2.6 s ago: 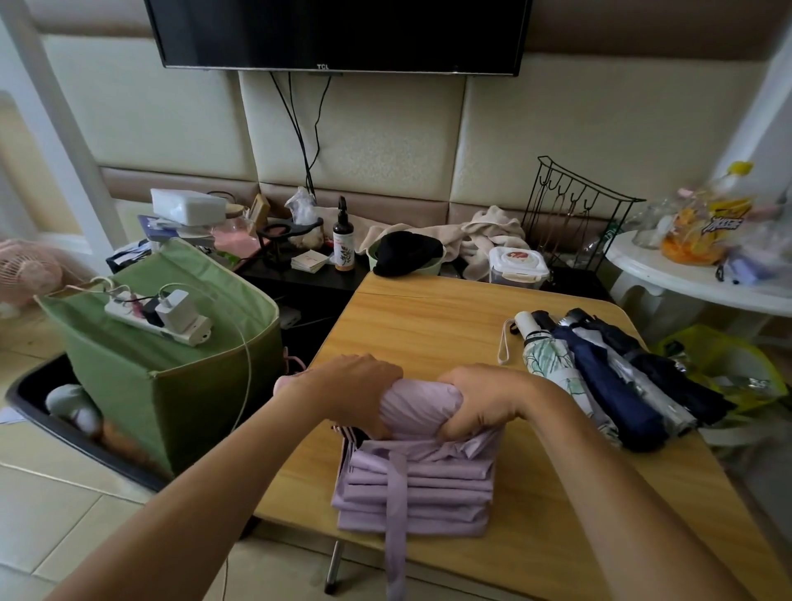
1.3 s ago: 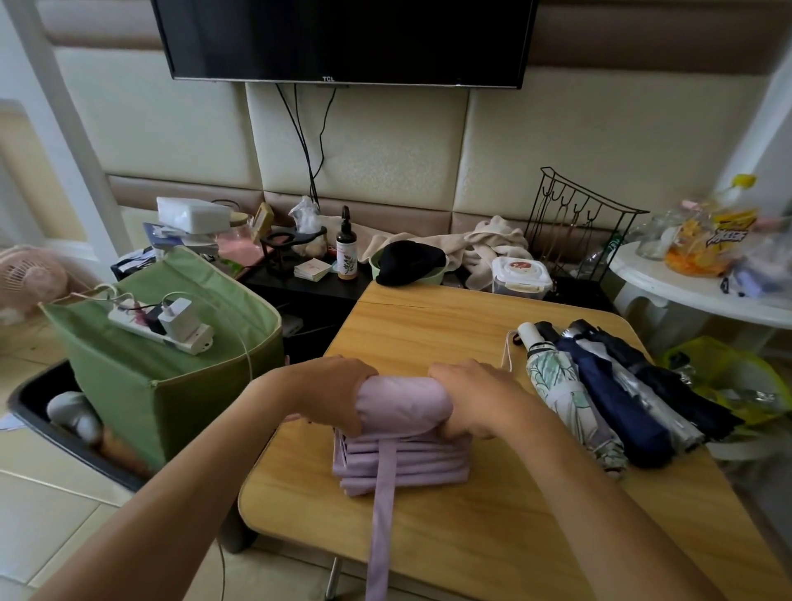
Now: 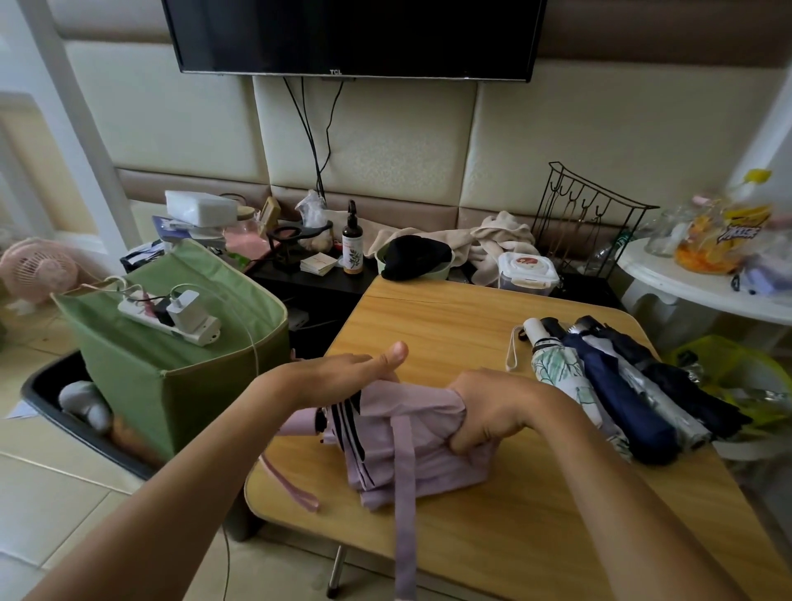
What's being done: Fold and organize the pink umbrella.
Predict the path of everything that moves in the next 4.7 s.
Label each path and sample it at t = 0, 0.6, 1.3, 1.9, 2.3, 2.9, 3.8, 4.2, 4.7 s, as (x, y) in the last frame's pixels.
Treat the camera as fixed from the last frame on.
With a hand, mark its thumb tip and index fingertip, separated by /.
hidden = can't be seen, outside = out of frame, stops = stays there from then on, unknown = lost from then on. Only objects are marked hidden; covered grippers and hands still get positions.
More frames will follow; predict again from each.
pink folding umbrella: (406, 431) (406, 435) (415, 429) (418, 423) (422, 424) (399, 368) (403, 378) (411, 390) (427, 455)
left hand: (406, 343)/(404, 383) (398, 396)/(422, 384) (375, 425)/(396, 376) (386, 410)/(403, 367) (394, 411)/(404, 367) (403, 389)/(380, 398) (410, 402)/(387, 330) (399, 409)/(399, 387) (383, 458)/(400, 467)
right hand: (457, 448)/(462, 431) (452, 448)/(466, 430) (454, 442)/(472, 428) (450, 440)/(466, 430) (455, 443)/(470, 436) (484, 324)/(469, 349) (434, 418)/(421, 390) (423, 410)/(420, 386) (453, 452)/(451, 460)

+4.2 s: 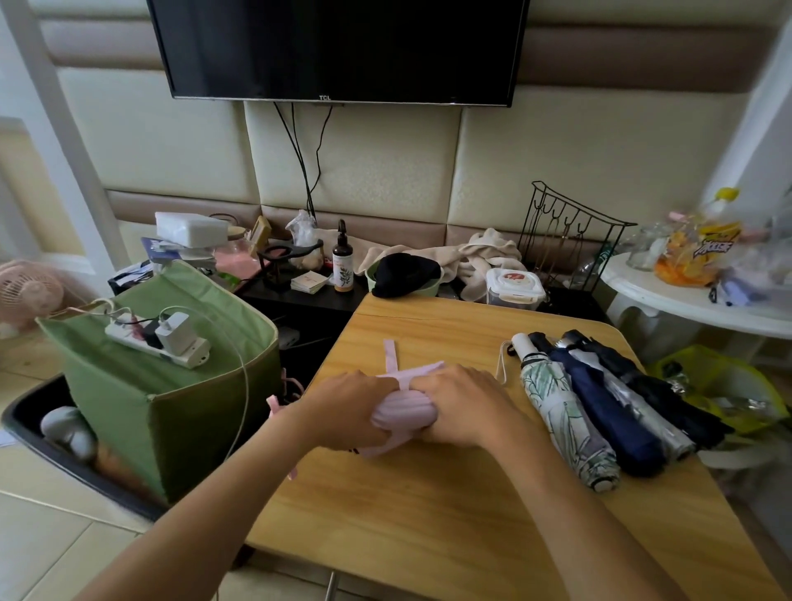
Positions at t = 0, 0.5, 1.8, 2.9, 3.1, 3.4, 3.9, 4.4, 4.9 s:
pink folding umbrella: (402, 409) (418, 475) (404, 445) (400, 418) (403, 413) (407, 419) (408, 433) (400, 420) (383, 390)
left hand: (390, 428)/(390, 406) (375, 480)/(392, 488) (393, 443)/(390, 420) (404, 420)/(388, 397) (412, 414)/(401, 386) (420, 421)/(407, 387) (397, 445)/(400, 421) (412, 422)/(401, 417) (404, 360)/(410, 400)
right hand: (414, 429)/(411, 405) (444, 472)/(442, 480) (432, 415)/(427, 402) (429, 397)/(419, 391) (435, 394)/(428, 388) (412, 445)/(423, 408) (421, 434)/(436, 408) (430, 353)/(431, 379) (462, 341)/(426, 343)

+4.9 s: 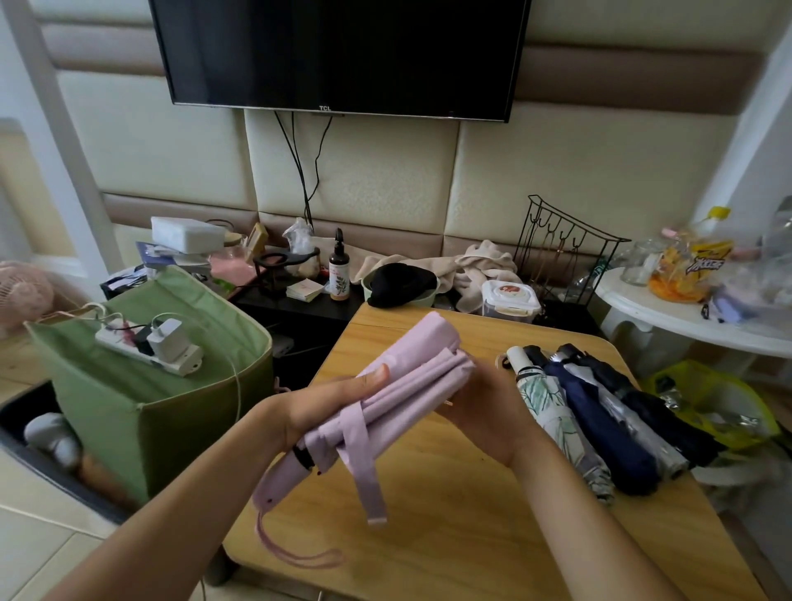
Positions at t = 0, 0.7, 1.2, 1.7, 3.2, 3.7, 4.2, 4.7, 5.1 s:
pink folding umbrella: (377, 403) (433, 455) (460, 448) (453, 444) (427, 436) (434, 432) (414, 419) (416, 420) (405, 416)
left hand: (399, 374)/(404, 414) (402, 372)/(432, 437) (391, 426)/(406, 447) (434, 426)/(422, 441) (408, 412)/(415, 421) (422, 413)/(421, 422) (406, 397)/(395, 409) (391, 395)/(385, 406) (392, 395)/(388, 406)
right hand: (457, 354)/(422, 355) (425, 384)/(432, 389) (436, 371)/(441, 381) (445, 363)/(441, 366) (439, 362)/(428, 378) (457, 355)/(428, 372) (433, 385)/(421, 393) (455, 395)/(478, 381) (424, 385)/(416, 401)

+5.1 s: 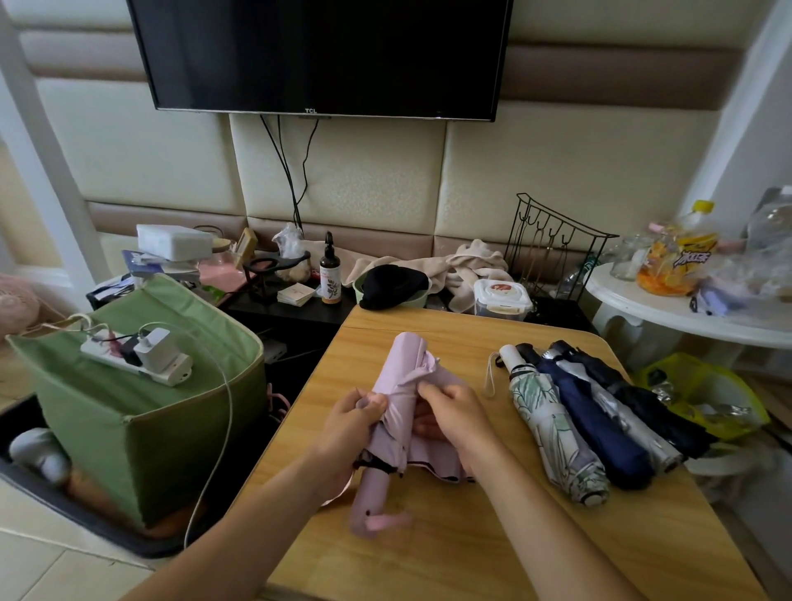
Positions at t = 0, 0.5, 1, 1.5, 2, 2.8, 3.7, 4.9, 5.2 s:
pink folding umbrella: (398, 419) (416, 428) (426, 438) (411, 451) (401, 467) (408, 458) (401, 476) (399, 493) (398, 488)
left hand: (385, 399)/(382, 409) (404, 410)/(404, 416) (426, 420)/(420, 429) (396, 398)/(383, 347) (388, 437)/(387, 411) (386, 423)/(383, 391) (364, 423)/(375, 410) (375, 469)/(371, 399) (397, 456)/(389, 417)
right hand: (418, 387)/(410, 404) (397, 386)/(414, 393) (405, 393)/(416, 395) (415, 437)/(414, 417) (414, 455)/(413, 432) (432, 367)/(425, 385) (437, 443)/(399, 438) (414, 475)/(421, 441) (406, 476)/(412, 440)

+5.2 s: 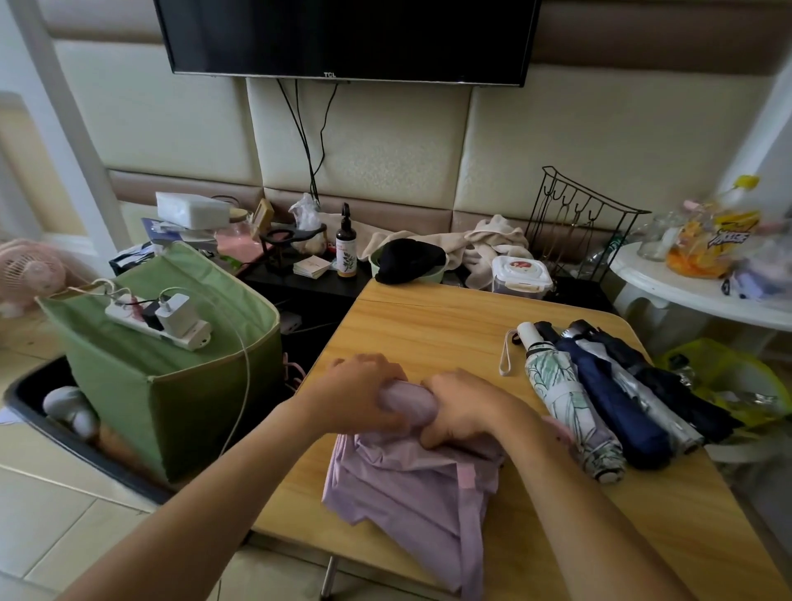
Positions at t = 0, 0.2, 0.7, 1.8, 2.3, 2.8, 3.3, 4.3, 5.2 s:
pink folding umbrella: (411, 456) (413, 459) (409, 426) (413, 384) (413, 392) (413, 396) (421, 420) (439, 413) (434, 409)
left hand: (412, 425)/(404, 388) (406, 429)/(401, 392) (398, 397)/(395, 360) (375, 361)/(387, 357) (384, 376)/(380, 361) (416, 392)/(390, 365) (400, 419)/(393, 378) (392, 397)/(407, 374) (394, 408)/(403, 378)
right hand: (419, 444)/(426, 411) (411, 449)/(415, 406) (408, 414)/(409, 367) (432, 431)/(436, 381) (435, 412)/(446, 388) (429, 415)/(426, 374) (442, 436)/(430, 402) (477, 425)/(477, 405) (462, 450)/(461, 417)

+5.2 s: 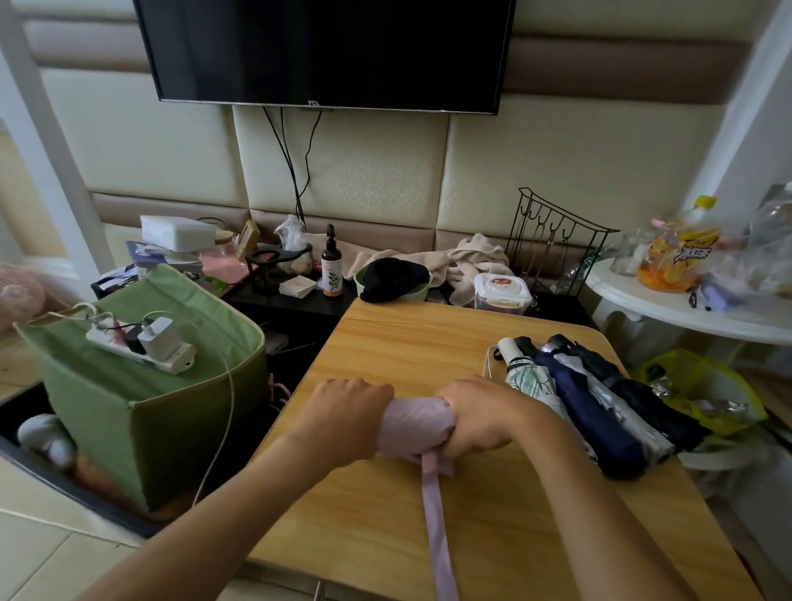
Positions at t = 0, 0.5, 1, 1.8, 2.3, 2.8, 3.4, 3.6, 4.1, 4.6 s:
pink folding umbrella: (416, 426) (384, 414) (406, 416) (398, 417) (381, 377) (369, 358) (388, 352) (402, 364) (398, 367) (376, 371)
left hand: (377, 427)/(385, 397) (353, 452)/(356, 439) (366, 414)/(372, 399) (362, 428)/(364, 405) (358, 422)/(346, 412) (351, 409)/(338, 407) (386, 417)/(375, 411) (391, 424)/(393, 430) (403, 415)/(378, 389) (387, 394)/(386, 391)
right hand: (444, 466)/(442, 434) (417, 412)/(413, 388) (438, 437)/(431, 410) (422, 439)/(435, 417) (416, 368)/(421, 377) (400, 368)/(403, 398) (410, 342)/(404, 357) (419, 356)/(450, 382) (393, 358)/(414, 389) (414, 369)/(415, 382)

